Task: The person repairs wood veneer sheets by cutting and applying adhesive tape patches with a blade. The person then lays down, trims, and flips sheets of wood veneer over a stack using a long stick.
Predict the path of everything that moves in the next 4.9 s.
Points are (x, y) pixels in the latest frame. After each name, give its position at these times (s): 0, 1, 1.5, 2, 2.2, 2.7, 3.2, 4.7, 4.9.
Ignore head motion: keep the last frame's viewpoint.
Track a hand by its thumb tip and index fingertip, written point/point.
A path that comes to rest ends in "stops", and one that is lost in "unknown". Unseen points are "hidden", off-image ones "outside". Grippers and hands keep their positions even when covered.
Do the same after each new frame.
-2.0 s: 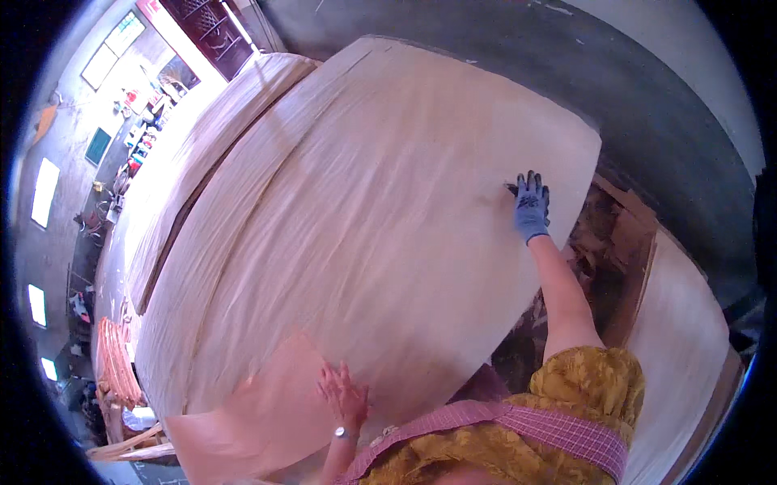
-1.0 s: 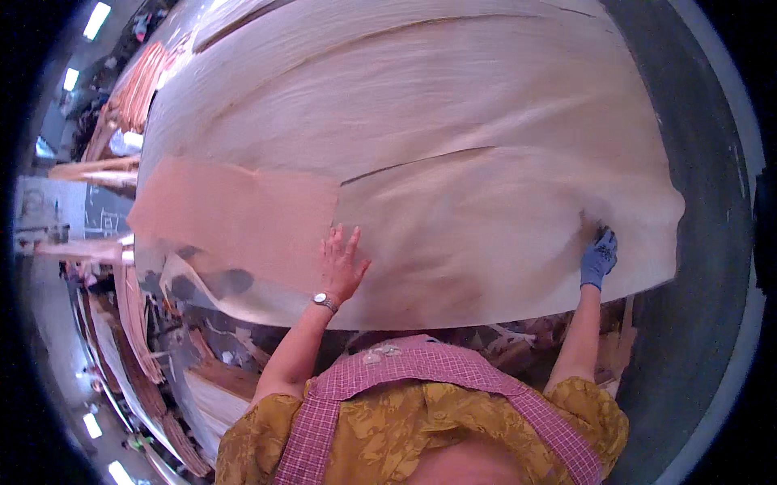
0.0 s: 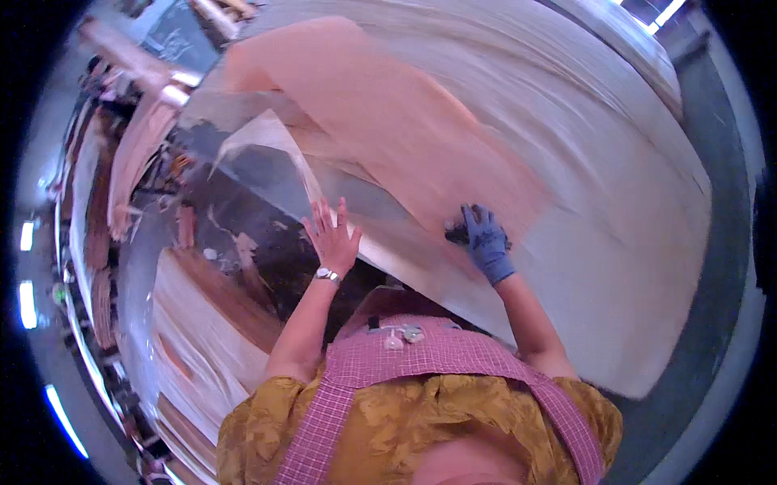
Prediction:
small utility knife: (456, 232) (435, 201) (350, 180) (279, 159) (281, 162) (299, 138) (302, 116) (500, 283) (500, 279)
pale veneer sheet: (546, 285) (477, 241) (489, 253) (566, 278) stops
wide pink veneer sheet: (382, 127) (349, 83) (334, 87) (334, 87) (334, 87) (334, 87) (327, 79) (319, 161) (330, 160)
ragged pale veneer scrap: (285, 143) (232, 139) (236, 165) (231, 164) (231, 164) (223, 160) (224, 188) hidden hidden
left hand: (358, 230)/(342, 200) (251, 144)/(256, 142) (248, 166)/(244, 167) (235, 164)/(228, 168) (257, 173)/(251, 151) (258, 171)/(257, 155) (227, 157)/(227, 147) (204, 147)/(203, 147) (209, 145)/(207, 147)
right hand: (465, 230)/(471, 210) (431, 205)/(437, 198) (353, 195)/(351, 177) (278, 171)/(288, 157) (285, 180)/(292, 164) (292, 159)/(304, 139) (307, 124)/(308, 114) (485, 280)/(499, 289) (490, 278)/(500, 293)

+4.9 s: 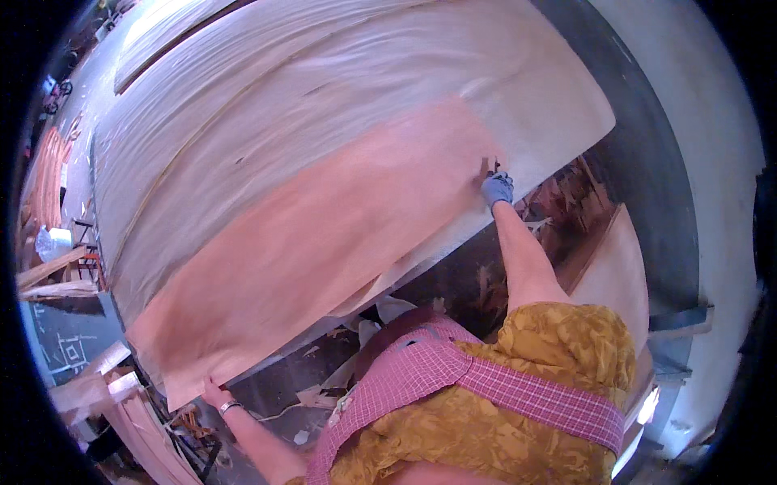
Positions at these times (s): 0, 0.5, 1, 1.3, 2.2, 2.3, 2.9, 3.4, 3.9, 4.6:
small utility knife: (497, 167) (477, 164) (460, 196) (448, 203) (426, 190) (427, 191) (424, 195) (426, 185) (418, 193) (352, 209)
wide pink veneer sheet: (316, 242) (314, 244) (288, 260) (274, 265) (276, 254) (276, 255) (267, 258) (264, 261) (270, 267) (310, 272)
left hand: (205, 368)/(205, 371) (198, 364)/(198, 365) (208, 362)/(207, 367) (205, 374)/(212, 383) (188, 328)/(167, 335) (186, 327)/(166, 337) (162, 348)/(153, 360) (150, 357)/(153, 362) (149, 353)/(144, 357) (152, 334)/(132, 338)
right hand: (493, 174)/(506, 175) (480, 174)/(486, 159) (464, 202)/(462, 191) (450, 207)/(451, 200) (430, 201)/(425, 181) (428, 203)/(423, 181) (426, 206)/(420, 185) (427, 193)/(427, 179) (420, 205)/(415, 186) (354, 223)/(352, 202)

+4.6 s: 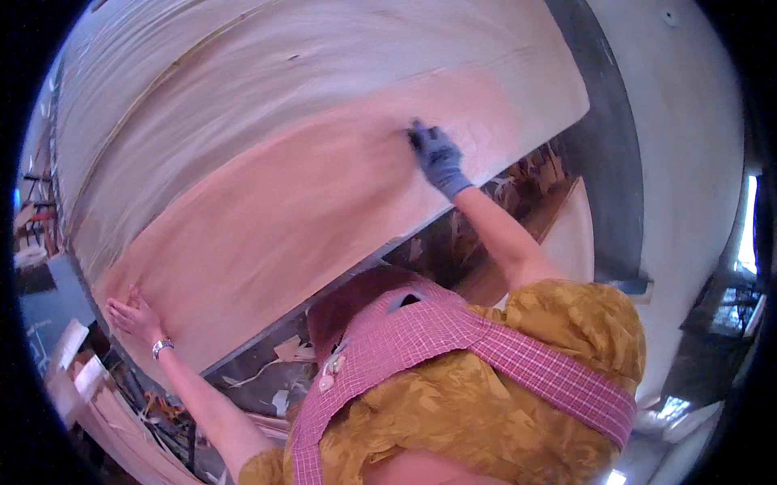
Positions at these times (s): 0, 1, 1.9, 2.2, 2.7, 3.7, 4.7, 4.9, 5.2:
small utility knife: (413, 133) (475, 182) (436, 153) (209, 208) (111, 280) (253, 173) (496, 184) (497, 152) (469, 135)
wide pink veneer sheet: (310, 206) (318, 200) (294, 201) stops
left hand: (132, 294)/(106, 304) (127, 291)/(103, 298) (153, 263)/(121, 267) (130, 277)/(112, 286) (125, 283)/(107, 289) (205, 226)/(174, 218) (389, 150)/(371, 111) (398, 145)/(382, 106) (393, 161)/(371, 123)
right hand: (412, 147)/(413, 126) (479, 161)/(485, 167) (426, 150)/(433, 136) (227, 206)/(211, 203) (115, 275)/(108, 269) (270, 170)/(264, 169) (506, 191)/(499, 181) (503, 163)/(497, 150) (476, 135)/(475, 125)

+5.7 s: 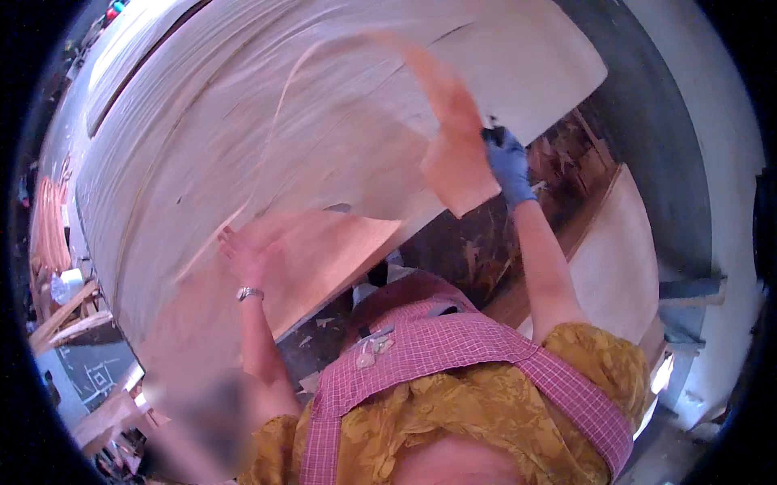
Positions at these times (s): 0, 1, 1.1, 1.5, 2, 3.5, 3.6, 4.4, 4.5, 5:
small utility knife: (492, 129) (478, 192) (481, 139) (379, 126) (368, 145) (349, 187) (352, 184) (425, 157) (440, 140) (466, 118)
long tapered pink veneer strip: (443, 97) (409, 135) (394, 137) (350, 169) (326, 186) (305, 192) (305, 192) (305, 192) (305, 192) (374, 144)
left hand: (276, 241)/(229, 222) (432, 142)/(425, 139) (419, 144)/(416, 142) (397, 191)/(395, 191) (388, 204)/(392, 213) (365, 196)/(322, 189) (365, 197)/(323, 189) (366, 201)/(324, 191) (365, 202)/(323, 192) (356, 206)/(310, 208)
right hand: (490, 136)/(491, 134) (487, 187)/(474, 167) (471, 158)/(464, 125) (396, 137)/(391, 130) (378, 151)/(379, 139) (361, 180)/(351, 178) (370, 175)/(358, 173) (434, 153)/(428, 150) (449, 138)/(441, 132) (467, 123)/(465, 117)

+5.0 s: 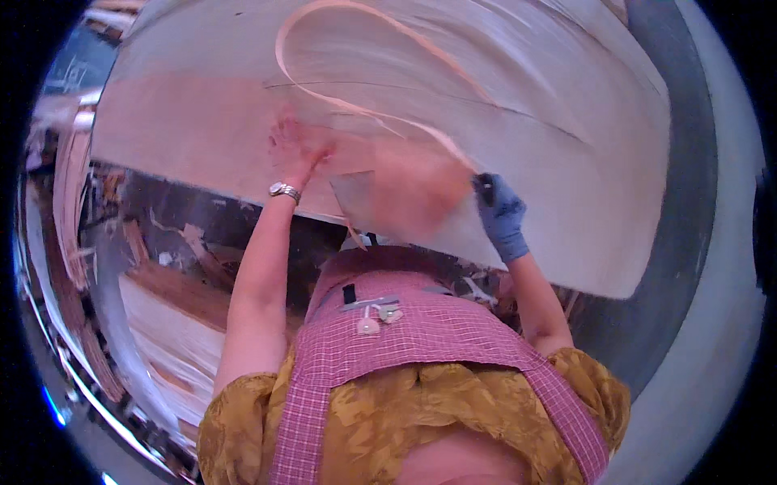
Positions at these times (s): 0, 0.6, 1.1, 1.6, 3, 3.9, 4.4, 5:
small utility knife: (483, 186) (538, 351) (631, 420) (678, 329) (665, 146) (662, 142) (707, 190) (746, 233)
long tapered pink veneer strip: (395, 121) (536, 247) (606, 287) (642, 278) (626, 140) (658, 135) (570, 151) (570, 151)
left hand: (328, 148)/(295, 112) (559, 244)/(557, 244) (631, 312)/(628, 311) (659, 299)/(657, 299) (658, 143)/(654, 142) (650, 134)/(646, 131) (717, 172)/(718, 168) (728, 204)/(726, 205)
right hand: (479, 189)/(484, 184) (527, 354)/(548, 346) (630, 423)/(633, 416) (673, 338)/(678, 330) (667, 151)/(665, 146) (663, 146)/(662, 144) (705, 190)/(707, 187) (748, 227)/(750, 229)

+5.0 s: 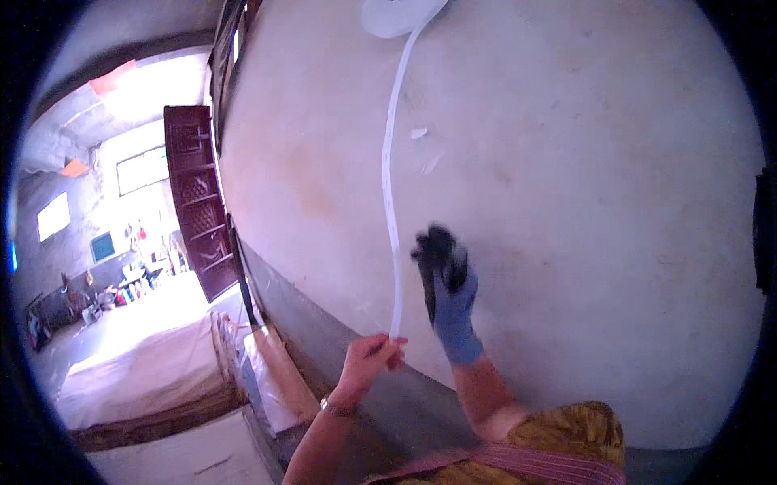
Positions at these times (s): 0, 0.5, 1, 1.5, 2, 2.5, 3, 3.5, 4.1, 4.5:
small utility knife: (452, 261) (442, 294) (367, 398) (281, 473) (284, 454) outside outside (260, 477) (234, 464) (241, 470)
white tape strip: (392, 230) (381, 397) (366, 445) (307, 476) (298, 479) outside outside (243, 481) (222, 468) (223, 469)
left hand: (394, 342)/(404, 346) (340, 441)/(326, 429) (315, 351)/(326, 340) (307, 484)/outside outside outside outside outside (220, 477)/(214, 481) (217, 475)/(211, 479)
right hand: (426, 258)/(436, 235) (400, 288)/(380, 289) (344, 398)/(337, 386) (316, 484)/(282, 466) (290, 456)/(276, 451) outside outside (264, 481)/(267, 482) (230, 467)/(238, 474) (240, 477)/(246, 479)

